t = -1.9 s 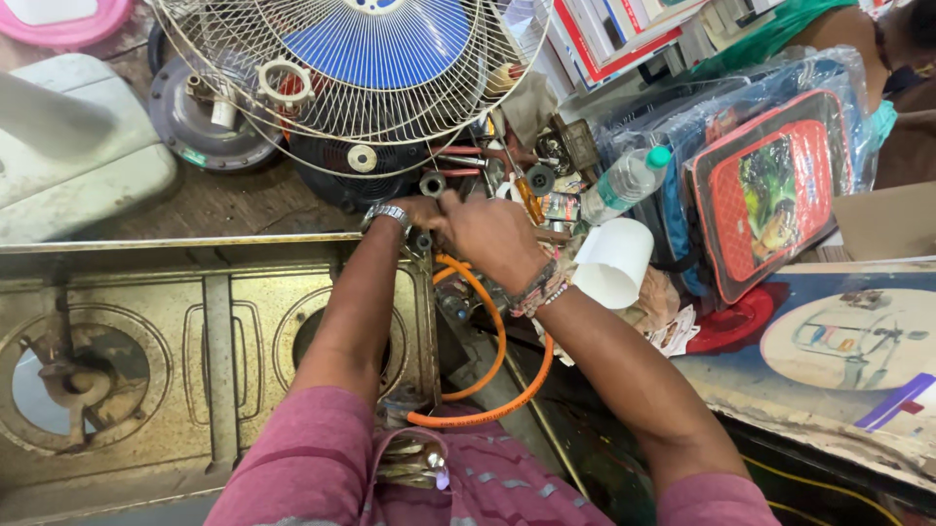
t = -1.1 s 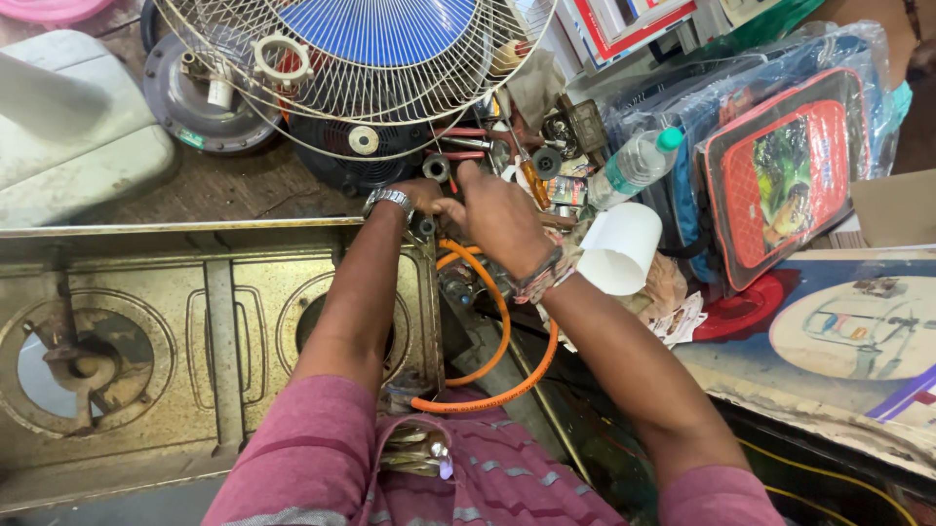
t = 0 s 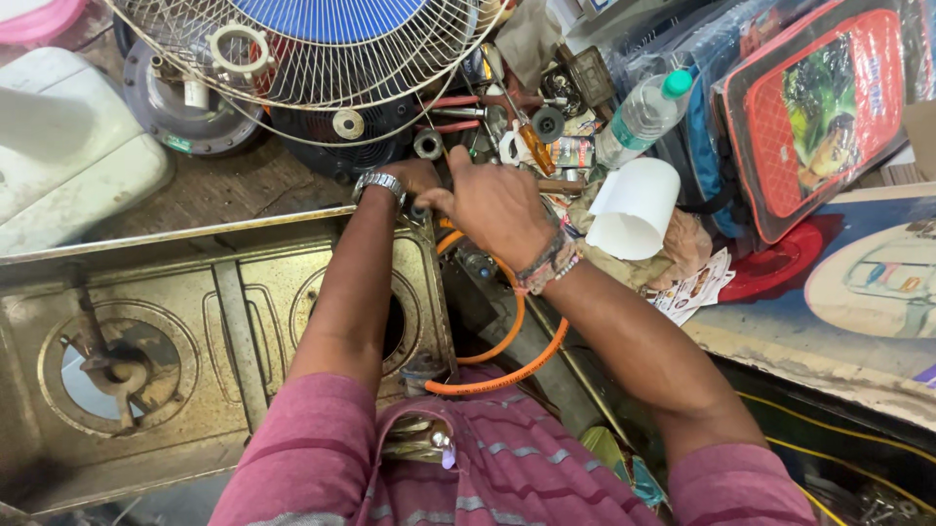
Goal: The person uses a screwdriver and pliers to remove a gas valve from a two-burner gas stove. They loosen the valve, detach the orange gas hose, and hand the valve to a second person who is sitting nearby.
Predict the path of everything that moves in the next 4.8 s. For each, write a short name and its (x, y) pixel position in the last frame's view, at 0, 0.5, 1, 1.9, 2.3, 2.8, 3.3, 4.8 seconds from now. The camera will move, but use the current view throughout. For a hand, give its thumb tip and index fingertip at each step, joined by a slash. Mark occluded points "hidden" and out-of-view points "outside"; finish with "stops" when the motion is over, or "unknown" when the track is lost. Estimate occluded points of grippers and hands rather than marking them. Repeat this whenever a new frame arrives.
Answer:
right hand: (430, 199)/(467, 178) (451, 200)/(457, 164) (456, 202)/(463, 164) (448, 183)/(452, 166) (449, 191)/(475, 172) (457, 199)/(466, 163) (458, 196)/(489, 181) (446, 184)/(483, 174)

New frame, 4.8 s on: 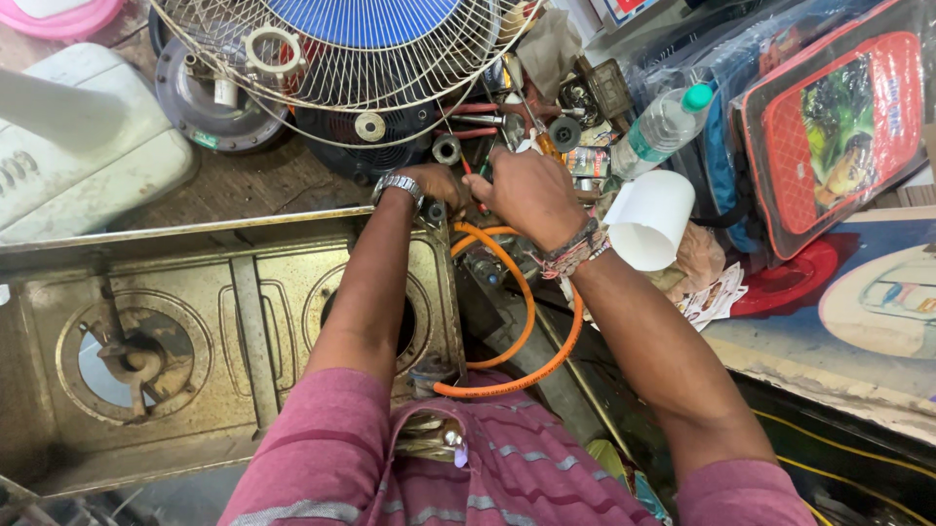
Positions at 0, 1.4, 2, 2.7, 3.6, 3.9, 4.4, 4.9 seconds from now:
red-handled pliers: (494, 115) (494, 115) (494, 115) (494, 115) (510, 85) (513, 84) (537, 92) (564, 102)
black-handled screwdriver: (483, 172) (486, 174) (535, 179) hidden (495, 155) stops
two-burner steel gas stove: (252, 351) (255, 345) (249, 339) (247, 318) (243, 326) (241, 327) (241, 336) (242, 341)
left hand: (449, 215)/(458, 211) (463, 210)/(458, 203) (450, 178)/(440, 176) (385, 174)/(370, 200) (384, 175)/(374, 198) (384, 174)/(372, 196) (386, 179)/(376, 204) (386, 184)/(373, 206)
right hand: (467, 182)/(503, 174) (469, 182)/(509, 183) (530, 190)/(542, 171) (483, 161)/(472, 143) (519, 94)/(533, 73) (524, 96)/(529, 81) (484, 96)/(485, 92) (543, 102)/(562, 106)

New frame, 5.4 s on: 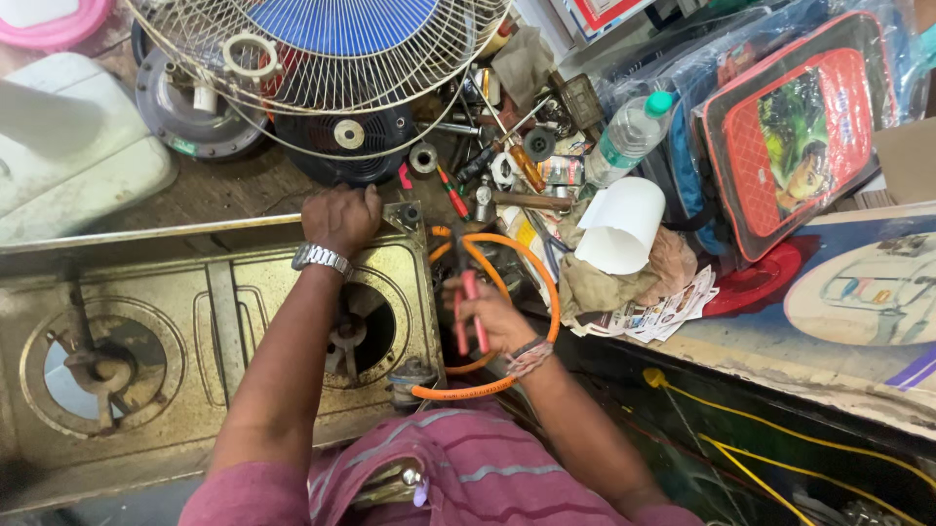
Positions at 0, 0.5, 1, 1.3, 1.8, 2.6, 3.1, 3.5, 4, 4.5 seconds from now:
red-handled pliers: (467, 289) (458, 286) (453, 283) (457, 281) (472, 256) (455, 284) (449, 284) (450, 288) (441, 233) (464, 282)
orange gas hose with valve: (541, 351) (541, 351) (541, 351) (539, 359) (529, 357) (538, 344) (538, 343) (535, 350) (526, 303) (542, 322)
left hand: (371, 189)/(357, 210) (374, 195)/(359, 216) (373, 196)/(361, 221) (373, 195)/(359, 219) (376, 196)/(360, 218) (369, 202)/(355, 226) (370, 203)/(352, 233) (371, 205)/(352, 229) stops
right hand: (455, 314)/(445, 287) (444, 301)/(440, 273) (441, 296)/(434, 279) (454, 303)/(459, 279) (489, 280)/(484, 262) (458, 313)/(451, 301) (450, 320)/(447, 282) (448, 313)/(461, 288) (459, 253)/(469, 237) (464, 305)/(460, 293)

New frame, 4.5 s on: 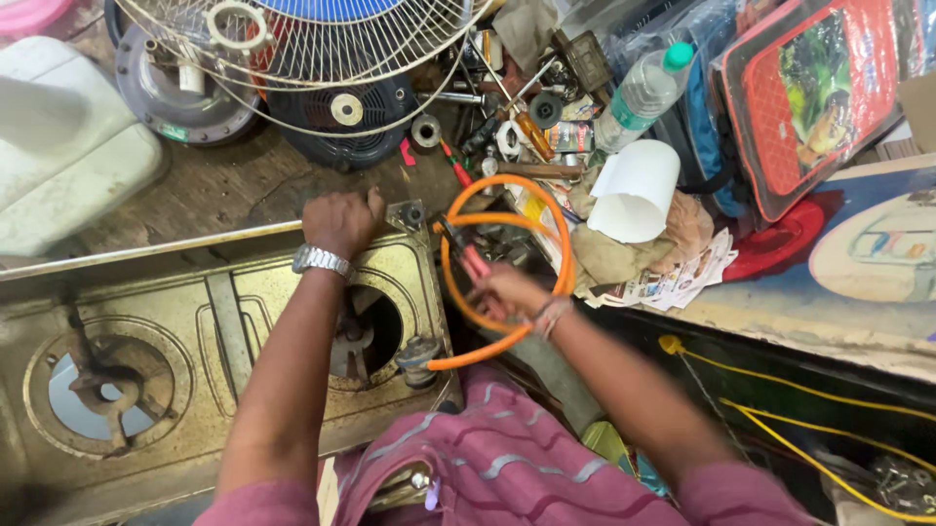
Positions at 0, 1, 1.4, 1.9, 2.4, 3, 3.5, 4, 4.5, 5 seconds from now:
red-handled pliers: (472, 263) (478, 268) (475, 262) (498, 277) (483, 276) (468, 276) (468, 270) (486, 273) (467, 279) (470, 279)
orange gas hose with valve: (553, 300) (555, 306) (557, 292) (559, 299) (559, 299) (559, 299) (559, 299) (555, 318) (559, 311) (559, 311)
two-burner steel gas stove: (231, 361) (239, 358) (239, 352) (234, 350) (233, 352) (240, 349) (241, 351) (244, 338) (247, 347) (247, 348)
left hand: (375, 187)/(358, 211) (442, 214)/(434, 214) (443, 218)/(436, 221) (435, 218)/(427, 221) (435, 213)/(427, 216) (441, 215)/(432, 215) (445, 216)/(434, 214) (449, 208)/(441, 206) stops
right hand: (473, 287)/(467, 274) (494, 304)/(469, 273) (486, 302)/(468, 268) (511, 323)/(492, 285) (489, 292)/(473, 280) (479, 297)/(459, 286) (477, 288)/(459, 280) (500, 299)/(486, 271) (479, 302)/(464, 290) (474, 300)/(464, 290)

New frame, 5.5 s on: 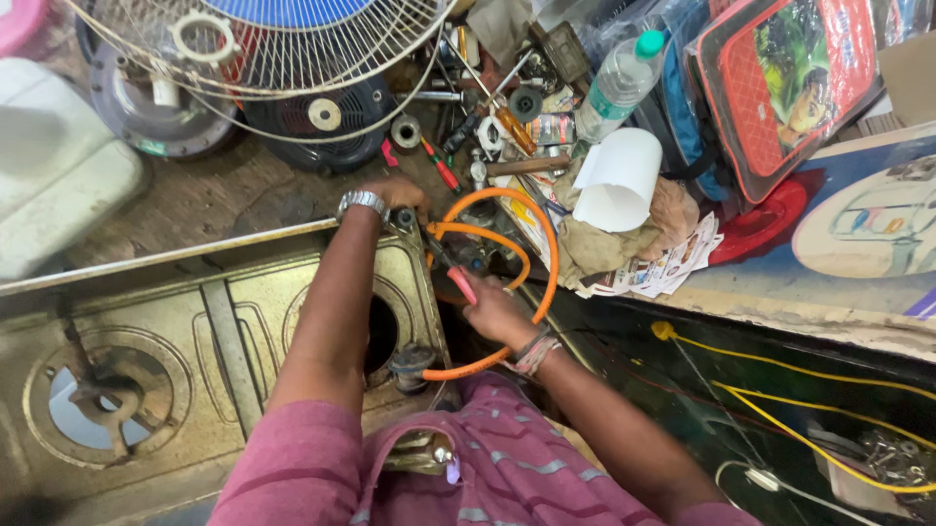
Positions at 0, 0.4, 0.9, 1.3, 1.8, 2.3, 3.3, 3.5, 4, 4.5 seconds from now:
red-handled pliers: (455, 276) (455, 286) (455, 286) (456, 276) (455, 295) (454, 291) (449, 274) (442, 285) (443, 277) (450, 267)
right hand: (470, 310)/(465, 269) (466, 309)/(452, 297) (472, 314)/(451, 300) (475, 310)/(458, 275) (469, 327)/(449, 303) (468, 323)/(444, 300) (454, 319)/(442, 283) (453, 320)/(435, 294) (448, 305)/(430, 285) (458, 305)/(440, 271)

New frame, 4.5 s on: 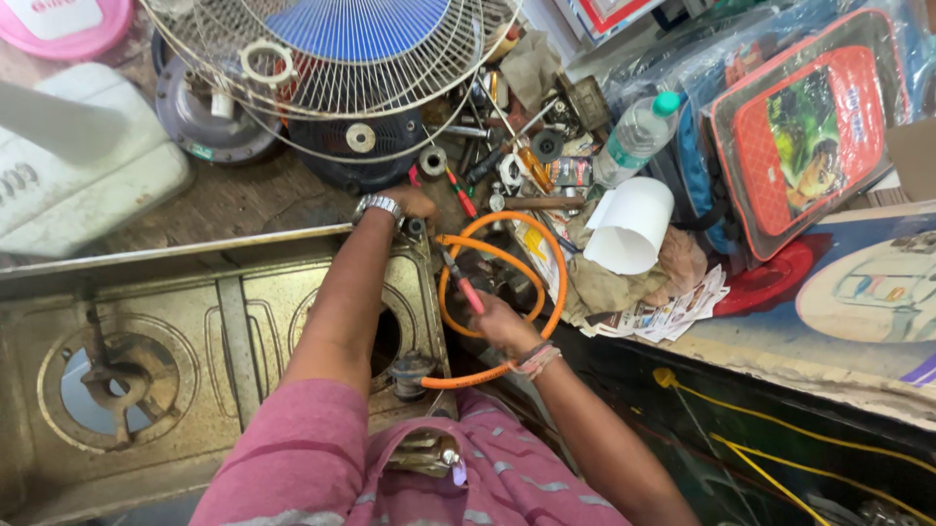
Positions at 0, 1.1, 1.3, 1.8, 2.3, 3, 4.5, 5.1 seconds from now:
red-handled pliers: (464, 286) (463, 295) (465, 295) (461, 284) (475, 296) (461, 297) (470, 314) (488, 293)
orange gas hose with valve: (550, 326) (554, 324) (554, 324) (555, 326) (550, 332) (552, 334) (481, 380) (478, 367)
two-burner steel gas stove: (237, 364) (239, 366) (240, 367) (241, 364) (230, 370) (233, 378) stops
left hand: (433, 222)/(429, 227) (435, 225)/(430, 229) (435, 225)/(430, 229) (436, 226)/(429, 228) (413, 196)/(399, 202) (407, 223)/(391, 233) (399, 218)/(380, 231) (399, 214)/(381, 227)
right hand: (468, 323)/(453, 289) (471, 319)/(453, 304) (472, 316)/(455, 304) (466, 320)/(459, 305) (477, 333)/(470, 309) (464, 327)/(466, 306) (489, 352)/(461, 313) (513, 334)/(511, 326)

